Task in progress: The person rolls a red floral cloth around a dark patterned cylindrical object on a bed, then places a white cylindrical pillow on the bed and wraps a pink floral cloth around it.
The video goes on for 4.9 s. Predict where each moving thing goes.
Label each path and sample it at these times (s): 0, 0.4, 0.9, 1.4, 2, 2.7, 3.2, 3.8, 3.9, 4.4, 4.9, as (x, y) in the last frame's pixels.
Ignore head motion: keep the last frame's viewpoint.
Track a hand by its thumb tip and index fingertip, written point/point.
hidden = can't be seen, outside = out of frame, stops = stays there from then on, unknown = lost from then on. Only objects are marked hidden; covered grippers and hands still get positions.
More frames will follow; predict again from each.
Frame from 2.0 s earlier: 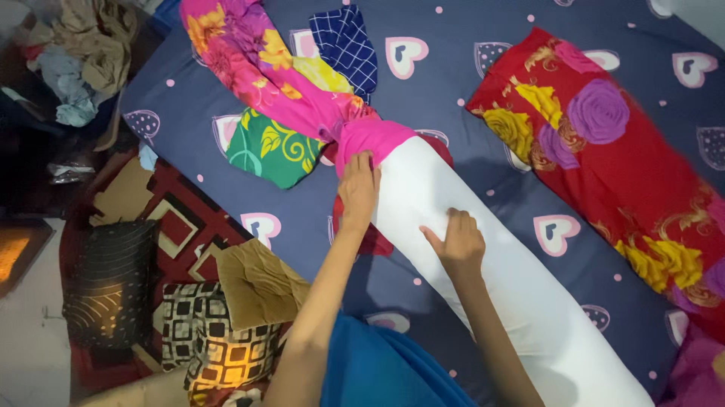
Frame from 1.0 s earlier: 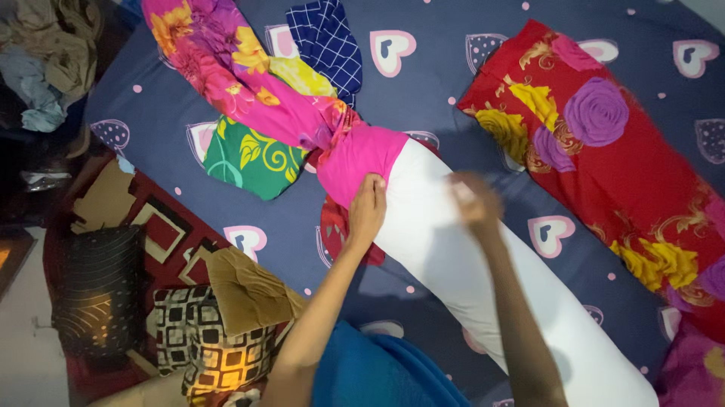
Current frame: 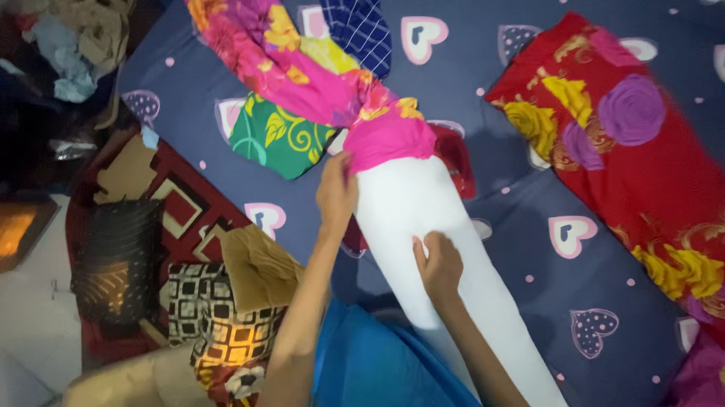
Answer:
white bolster pillow: (453, 277) (455, 271) (450, 280) (441, 290) (455, 290) (468, 277) (470, 275) (444, 276) (440, 275) (437, 267) (434, 275)
left hand: (352, 172)/(346, 157) (381, 175)/(387, 163) (382, 187)/(383, 186) (356, 203)/(355, 199) (364, 190)/(356, 178) (402, 218)/(409, 206) (405, 193)/(405, 184) (366, 194)/(361, 193) (365, 184)/(358, 177) (386, 165)/(388, 159) (405, 196)/(398, 194)
right hand: (414, 241)/(424, 245) (384, 207)/(391, 174) (391, 214)/(393, 187) (450, 219)/(454, 218) (417, 231)/(446, 224) (399, 202)/(404, 174) (480, 179)/(488, 171) (406, 222)/(436, 208) (399, 225)/(427, 208) (382, 209)/(391, 175) (393, 221)/(397, 195)

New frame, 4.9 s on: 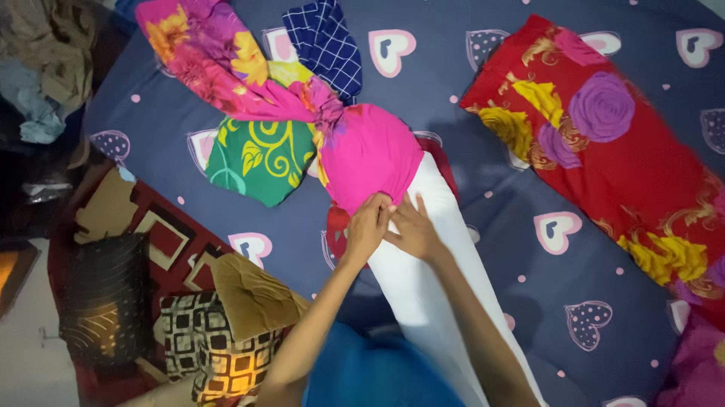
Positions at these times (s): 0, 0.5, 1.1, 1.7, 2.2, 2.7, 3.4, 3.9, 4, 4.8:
white bolster pillow: (431, 283) (423, 280) (456, 283) (451, 278) (470, 286) (469, 279) (473, 345) (535, 388) outside outside
pink floral bolster cover: (306, 107) (313, 104) (295, 102) (291, 104) (311, 135) (313, 111) (315, 186) (453, 172) (472, 176) (454, 198)
left hand: (393, 207)/(387, 206) (380, 207)/(377, 204) (348, 200)/(339, 187) (371, 170)/(358, 155) (417, 228)/(415, 218) (389, 204)/(384, 193) (185, 66)/(223, 51) (233, 98)/(259, 105) (266, 96)/(290, 107) (346, 74)/(349, 88)
right hand: (384, 233)/(386, 205) (440, 200)/(450, 204) (394, 229)/(414, 217) (375, 220)/(378, 182) (389, 217)/(387, 194) (394, 206)/(396, 172) (392, 295)/(402, 271) (496, 337)/(515, 349) (503, 351)/(523, 364) (471, 362)/(496, 371)

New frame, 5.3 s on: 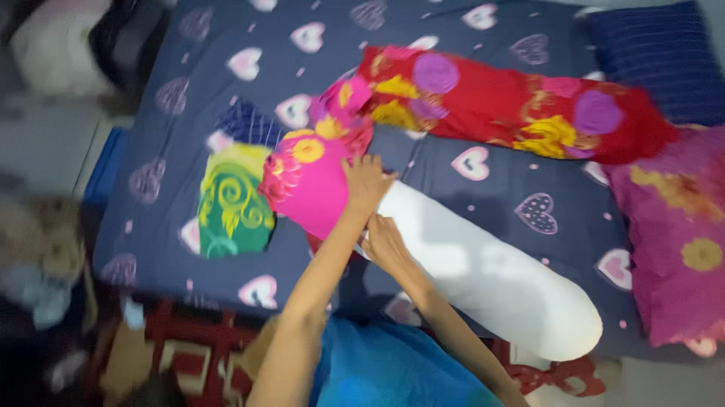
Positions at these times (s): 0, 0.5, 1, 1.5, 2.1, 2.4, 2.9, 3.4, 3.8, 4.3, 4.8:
white bolster pillow: (447, 249) (424, 253) (433, 256) (447, 245) (436, 158) (413, 136) (427, 162) (428, 177) (462, 178) (496, 184) (586, 136)
pink floral bolster cover: (317, 164) (303, 172) (310, 171) (343, 143) (439, 15) outside outside (413, 25) (482, 29) (602, 55) outside
left hand: (390, 173)/(378, 161) (318, 209)/(312, 204) (360, 212)/(356, 204) (394, 203)/(389, 193) (350, 108)/(348, 89) (371, 56)/(365, 17) (398, 107)/(389, 105) (417, 145)/(401, 141) (463, 166)/(454, 156) (430, 214)/(406, 189) (389, 119)/(387, 109)
right hand: (361, 237)/(366, 221) (382, 213)/(382, 212) (363, 251)/(360, 213) (395, 202)/(397, 197) (478, 97)/(485, 82) (479, 73)/(496, 65) (485, 101)/(525, 77) (468, 125)/(472, 105) (572, 59)/(599, 12) (690, 90)/(712, 60) outside

